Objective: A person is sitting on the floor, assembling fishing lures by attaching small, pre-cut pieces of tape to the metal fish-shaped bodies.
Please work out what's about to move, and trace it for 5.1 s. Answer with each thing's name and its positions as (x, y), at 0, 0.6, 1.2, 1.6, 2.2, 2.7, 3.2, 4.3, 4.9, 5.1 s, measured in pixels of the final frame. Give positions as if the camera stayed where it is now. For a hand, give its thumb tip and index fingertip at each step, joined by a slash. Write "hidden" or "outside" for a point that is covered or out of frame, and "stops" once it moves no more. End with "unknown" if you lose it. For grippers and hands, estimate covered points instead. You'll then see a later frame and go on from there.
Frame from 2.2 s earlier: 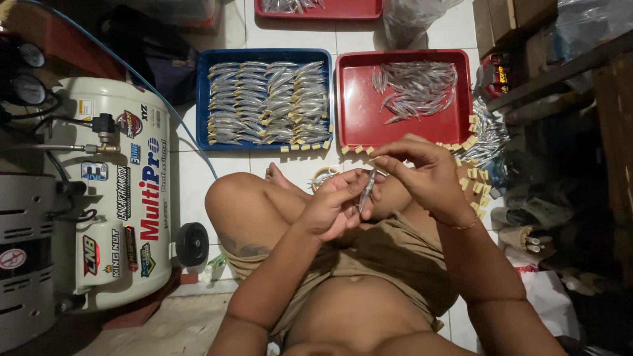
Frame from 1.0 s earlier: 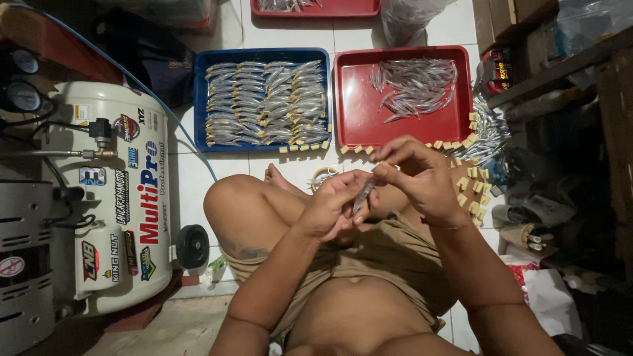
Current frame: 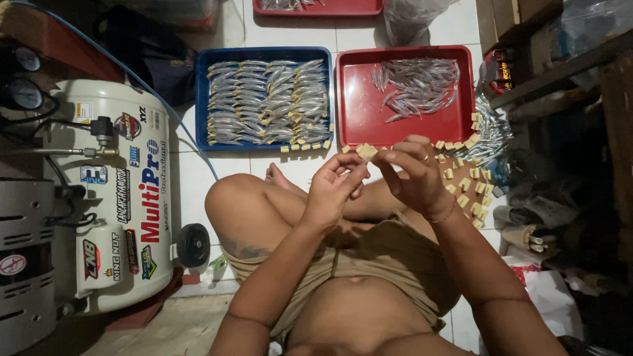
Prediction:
silver fish-shaped lure body: (351, 168) (349, 171) (352, 173) (353, 173) (350, 170) (352, 168) (355, 169) (354, 185) stops
left hand: (364, 168)/(361, 160) (369, 168)/(365, 160) (369, 173)/(368, 167) (362, 169)/(361, 158) (365, 165)/(363, 156) (359, 166)/(360, 156) (366, 168)/(366, 160) (355, 164)/(370, 167) stops
right hand: (378, 156)/(383, 155) (372, 152)/(393, 128) (375, 160)/(389, 128) (357, 164)/(396, 124) (371, 156)/(399, 127) (375, 159)/(400, 132) (379, 144)/(392, 123) (372, 149)/(368, 125) (378, 147)/(375, 119) (386, 140)/(384, 116)

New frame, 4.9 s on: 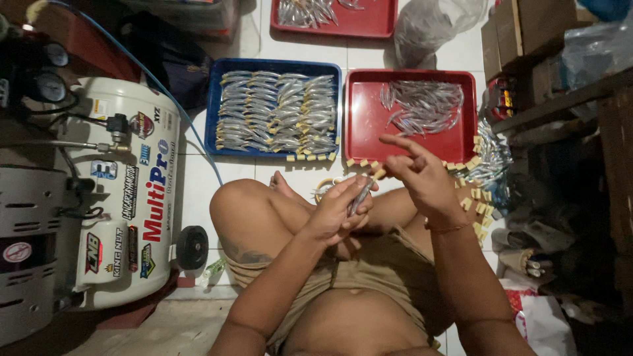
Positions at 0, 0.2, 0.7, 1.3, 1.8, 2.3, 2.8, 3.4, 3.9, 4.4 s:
silver fish-shaped lure body: (360, 198) (361, 195) (360, 195) (366, 177) (351, 144) (232, 141) hidden hidden hidden hidden
silver fish-shaped lure body: hidden hidden hidden hidden hidden hidden (393, 118) (389, 145) (399, 153) (388, 136)
small piece of yellow masking tape: (379, 174) (380, 172) (375, 174) (365, 161) (334, 140) (220, 136) hidden hidden hidden hidden
small piece of yellow masking tape: (478, 140) (478, 140) (478, 140) (478, 140) (478, 140) (478, 140) (478, 140) (478, 140) (478, 142) (458, 114)
left hand: (363, 180)/(377, 184) (364, 178)/(378, 183) (362, 179)/(376, 184) (358, 156)/(369, 147) (327, 139)/(337, 134) (222, 127)/(221, 125) (244, 116)/(239, 110) (381, 142)/(383, 133) (394, 151)/(400, 146) (382, 147)/(389, 134)
right hand: (385, 162)/(384, 134) (393, 155)/(392, 133) (379, 169)/(382, 150) (361, 187)/(375, 164) (357, 158)/(374, 130) (423, 129)/(428, 120) (394, 126)/(399, 124) (396, 154)/(401, 146) (473, 138)/(489, 131) (454, 117)/(458, 108)

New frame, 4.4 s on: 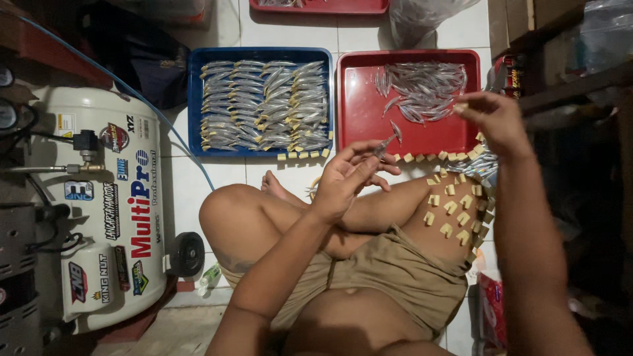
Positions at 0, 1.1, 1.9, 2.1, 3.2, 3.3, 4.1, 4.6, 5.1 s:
silver fish-shaped lure body: (381, 149) (374, 197) (371, 204) (375, 202) (368, 209) (368, 210) (364, 203) (357, 182) (352, 189)
small piece of yellow masking tape: (460, 107) (411, 179) (404, 150) (403, 148) (375, 180) (375, 180) (376, 182) (368, 166) (367, 167)
left hand: (375, 162)/(382, 146) (367, 194)/(377, 179) (368, 198)/(376, 187) (370, 198)/(380, 189) (365, 197)/(379, 195) (366, 197)/(380, 196) (363, 190)/(370, 185) (359, 182)/(362, 174) (370, 185)/(365, 176)
right hand: (455, 111)/(460, 100) (411, 180)/(415, 166) (384, 180)/(408, 140) (388, 173)/(410, 133) (378, 179)/(380, 171) (379, 179)/(381, 170) (376, 190)/(406, 137) (377, 183)/(370, 187) (377, 171)/(381, 168)

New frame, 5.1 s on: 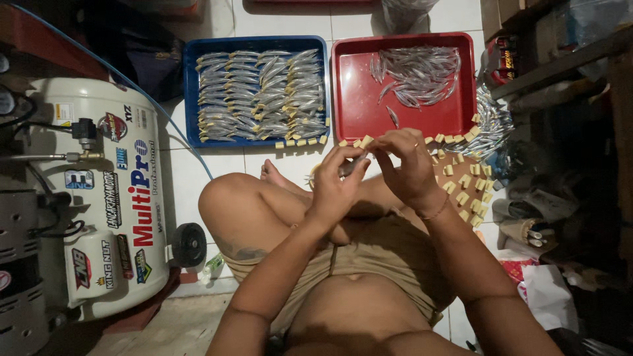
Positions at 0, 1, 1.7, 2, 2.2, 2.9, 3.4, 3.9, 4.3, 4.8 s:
silver fish-shaped lure body: (351, 165) (354, 167) (359, 165) (357, 165) (354, 163) (353, 163) (360, 164) (357, 177) (356, 178) (356, 165)
small piece of yellow masking tape: (365, 142) (373, 152) (375, 150) (376, 148) (373, 146) (362, 148) (377, 145) (373, 151) (372, 154) (357, 138)
left hand: (369, 160)/(364, 152) (372, 174)/(371, 162) (371, 164)/(368, 153) (371, 164)/(367, 153) (369, 163)/(365, 150) (368, 168)/(365, 157) (363, 159)/(367, 155) (357, 161)/(371, 165) (356, 160)/(372, 165) (350, 151)/(357, 151)
right hand: (375, 145)/(379, 139) (378, 152)/(387, 121) (375, 158)/(409, 120) (376, 153)/(402, 130) (377, 153)/(402, 136) (371, 149)/(391, 119) (375, 155)/(402, 112) (389, 135)/(379, 110) (375, 147)/(382, 103) (374, 153)/(396, 125)

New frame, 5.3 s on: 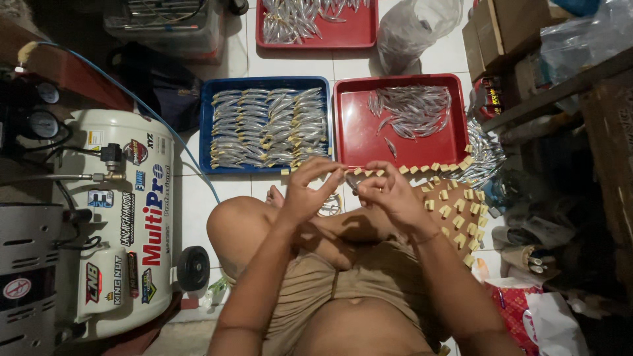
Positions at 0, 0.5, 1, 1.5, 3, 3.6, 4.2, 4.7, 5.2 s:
silver fish-shaped lure body: (353, 183) (229, 133) (230, 160) hidden hidden hidden hidden hidden hidden
silver fish-shaped lure body: (391, 147) (391, 147) (388, 142) (359, 128) (362, 169) (362, 195) (358, 198) (359, 197) (363, 202)
small piece of yellow masking tape: (342, 171) (263, 163) (218, 158) hidden hidden hidden hidden hidden hidden
small piece of yellow masking tape: (469, 148) (469, 148) (469, 148) (469, 148) (418, 145) (369, 170) (363, 174) (363, 173) (376, 172)
left hand: (345, 175)/(347, 165) (234, 127)/(229, 123) (223, 163)/(221, 156) (303, 147)/(306, 132) (356, 169)/(368, 161) (357, 182)/(371, 183) (356, 181)/(366, 187) (358, 182)/(368, 188) (361, 186)/(366, 186)
right hand: (360, 190)/(368, 166) (405, 121)/(410, 105) (387, 150)/(395, 149) (365, 133)/(360, 130) (420, 149)/(422, 138) (371, 164)/(374, 154) (361, 172)/(362, 163) (361, 171)/(363, 163) (368, 176)/(380, 151)

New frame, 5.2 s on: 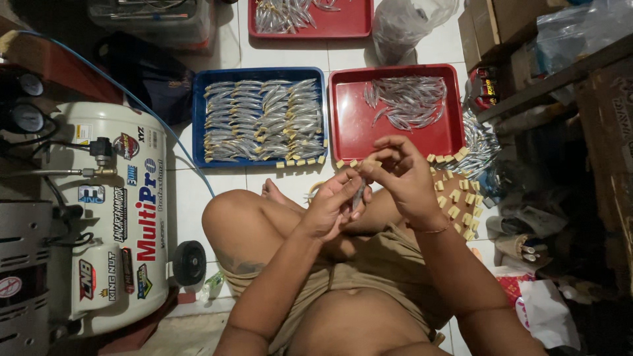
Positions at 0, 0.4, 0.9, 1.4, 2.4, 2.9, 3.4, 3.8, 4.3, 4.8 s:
silver fish-shaped lure body: (359, 194) (359, 190) (349, 172) (345, 174) (343, 179) (345, 177) (342, 177) (346, 174) (346, 176) (351, 176)
small piece of yellow masking tape: (372, 163) (364, 165) (360, 157) (358, 156) (361, 162) (360, 158) (358, 155) (360, 154) (352, 157) (362, 154)
left hand: (357, 178)/(362, 178) (358, 174)/(362, 176) (357, 171)/(356, 165) (361, 172)/(353, 165) (363, 184)/(357, 177) (351, 175)/(353, 169) stops
right hand: (364, 168)/(377, 142) (370, 163)/(390, 124) (371, 168)/(363, 173) (369, 158)/(373, 148) (360, 164)/(374, 131) (349, 167)/(383, 132) (361, 161)/(380, 145) (362, 161)/(390, 147) (359, 154)/(378, 137) (358, 162)/(379, 128)

